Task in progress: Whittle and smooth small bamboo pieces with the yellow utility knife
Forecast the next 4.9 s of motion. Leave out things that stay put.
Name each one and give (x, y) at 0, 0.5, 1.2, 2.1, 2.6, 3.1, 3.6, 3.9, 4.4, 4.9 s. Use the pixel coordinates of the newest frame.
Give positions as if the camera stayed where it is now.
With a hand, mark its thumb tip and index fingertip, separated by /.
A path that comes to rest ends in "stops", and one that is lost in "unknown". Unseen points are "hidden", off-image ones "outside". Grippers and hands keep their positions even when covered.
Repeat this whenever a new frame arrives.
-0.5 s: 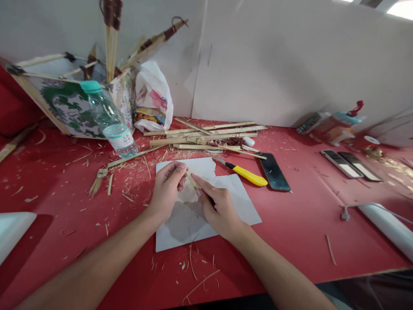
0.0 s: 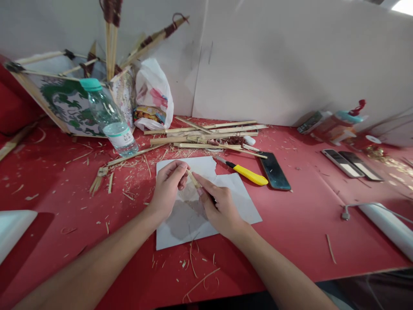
short pointed bamboo blade: (197, 185) (198, 186) (198, 185) (192, 191) (185, 206) (186, 204) (191, 224) (187, 213) (186, 209) (192, 195)
left hand: (187, 163)/(188, 171) (182, 158)/(181, 166) (169, 149)/(165, 150) (175, 166)/(177, 166) (175, 171)/(177, 171) stops
right hand: (201, 191)/(191, 173) (201, 192)/(192, 175) (201, 191)/(193, 173) (199, 200)/(188, 183) (202, 221)/(183, 195) (201, 218)/(185, 194) (193, 213)/(191, 209) (193, 219)/(188, 210) (194, 222)/(183, 198) (206, 211)/(190, 188)

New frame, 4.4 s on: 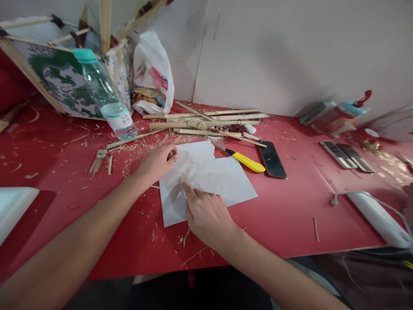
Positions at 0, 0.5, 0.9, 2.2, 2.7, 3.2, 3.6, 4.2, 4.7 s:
short pointed bamboo blade: (185, 191) (191, 179) (187, 185) (185, 188) (182, 184) (188, 197) (229, 179) (212, 162) (210, 167)
right hand: (193, 202)/(183, 181) (205, 193)/(190, 172) (201, 199)/(188, 179) (197, 206)/(186, 184) (199, 207)/(185, 185) (207, 215)/(191, 190) (235, 188)/(227, 171) (219, 168)/(209, 154) (219, 175)/(211, 163)

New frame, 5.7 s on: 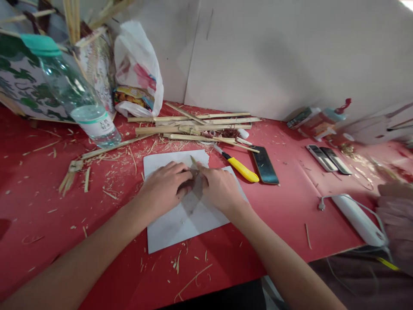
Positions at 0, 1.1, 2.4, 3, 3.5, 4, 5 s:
short pointed bamboo blade: (197, 166) (197, 170) (204, 189) (205, 182) (223, 184) (213, 198) (242, 136)
left hand: (189, 186)/(193, 181) (190, 186)/(195, 180) (193, 187)/(196, 181) (193, 187)/(197, 181) (193, 174)/(196, 168) (195, 171)/(188, 180) (166, 153)/(164, 153)
right hand: (208, 180)/(200, 165) (213, 195)/(203, 175) (221, 213)/(206, 188) (222, 205)/(208, 183) (222, 179)/(204, 166) (209, 193)/(192, 194) (245, 142)/(242, 140)

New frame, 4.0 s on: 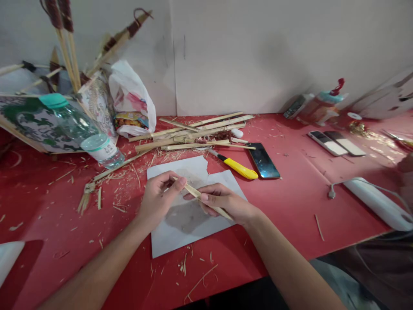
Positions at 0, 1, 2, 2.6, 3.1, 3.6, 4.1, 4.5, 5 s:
short pointed bamboo blade: (206, 201) (233, 137) (176, 222) (170, 238) (197, 219) (214, 130) (206, 136) (205, 136) (203, 139)
long bamboo shaft with brown cord wrapping: (221, 144) hidden (193, 226) (178, 234) (176, 234) (180, 240) (182, 246) stops
left hand: (186, 178)/(183, 187) (158, 167)/(157, 166) (169, 165)/(171, 169) (173, 167)/(174, 171) (180, 174)/(177, 180) (185, 190)/(187, 189) (184, 203)/(185, 193) (185, 201)/(187, 194) (186, 203)/(190, 197)
right hand: (201, 196)/(187, 199) (236, 142)/(233, 141) (183, 211)/(175, 214) (181, 221)/(167, 223) (189, 214)/(168, 206) (210, 110)/(198, 136) (203, 126)/(200, 152) (203, 125)/(201, 150) (200, 127)/(199, 153)

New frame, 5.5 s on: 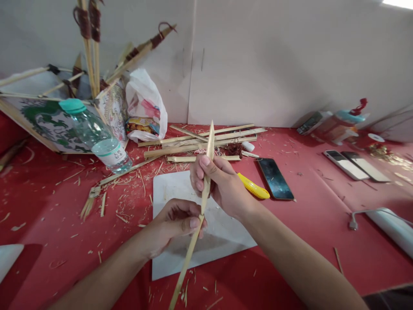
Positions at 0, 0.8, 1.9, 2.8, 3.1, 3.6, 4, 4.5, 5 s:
short pointed bamboo blade: (208, 168) (217, 160) (193, 174) (194, 176) (224, 155) (223, 161) (217, 162) (206, 169) (205, 169)
long bamboo shaft with brown cord wrapping: (183, 271) (180, 268) (175, 264) (162, 258) (161, 261) (164, 262) (164, 262) (165, 257) (167, 251)
left hand: (199, 223)/(201, 219) (197, 206)/(197, 211) (188, 195)/(190, 200) (189, 194)/(187, 203) (190, 195)/(187, 204) (191, 199)/(190, 206) (191, 200)/(191, 207) (191, 198)/(190, 205) (191, 193)/(192, 198)
right hand: (202, 154)/(202, 178) (218, 140)/(214, 159) (193, 195)/(195, 194) (192, 193)/(198, 194) (213, 147)/(207, 168) (212, 151)/(204, 153) (204, 157)/(195, 159) (193, 157)/(194, 175) (193, 157)/(198, 175)

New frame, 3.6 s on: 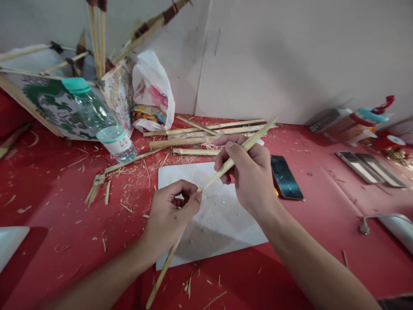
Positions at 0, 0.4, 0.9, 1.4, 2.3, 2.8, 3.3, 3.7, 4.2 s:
short pointed bamboo blade: (239, 153) (232, 155) (217, 162) (216, 162) (214, 161) (211, 157) (209, 160) stops
long bamboo shaft with brown cord wrapping: (171, 255) (171, 255) (172, 250) (173, 244) (163, 256) (168, 253) (166, 257) (171, 260) (170, 253)
left hand: (200, 192)/(198, 200) (200, 193)/(199, 201) (199, 191)/(198, 198) (199, 187)/(200, 192) (204, 188)/(203, 192) (202, 185)/(206, 192) (201, 185)/(203, 196) (201, 186)/(202, 196) (203, 187)/(203, 199)
right hand: (227, 143)/(218, 144) (217, 149)/(207, 151) (205, 148)/(203, 167) (204, 149)/(208, 168) (204, 148)/(205, 161) (200, 156)/(206, 166) (198, 162)/(203, 169) (196, 167)/(201, 173) (195, 169)/(201, 176)

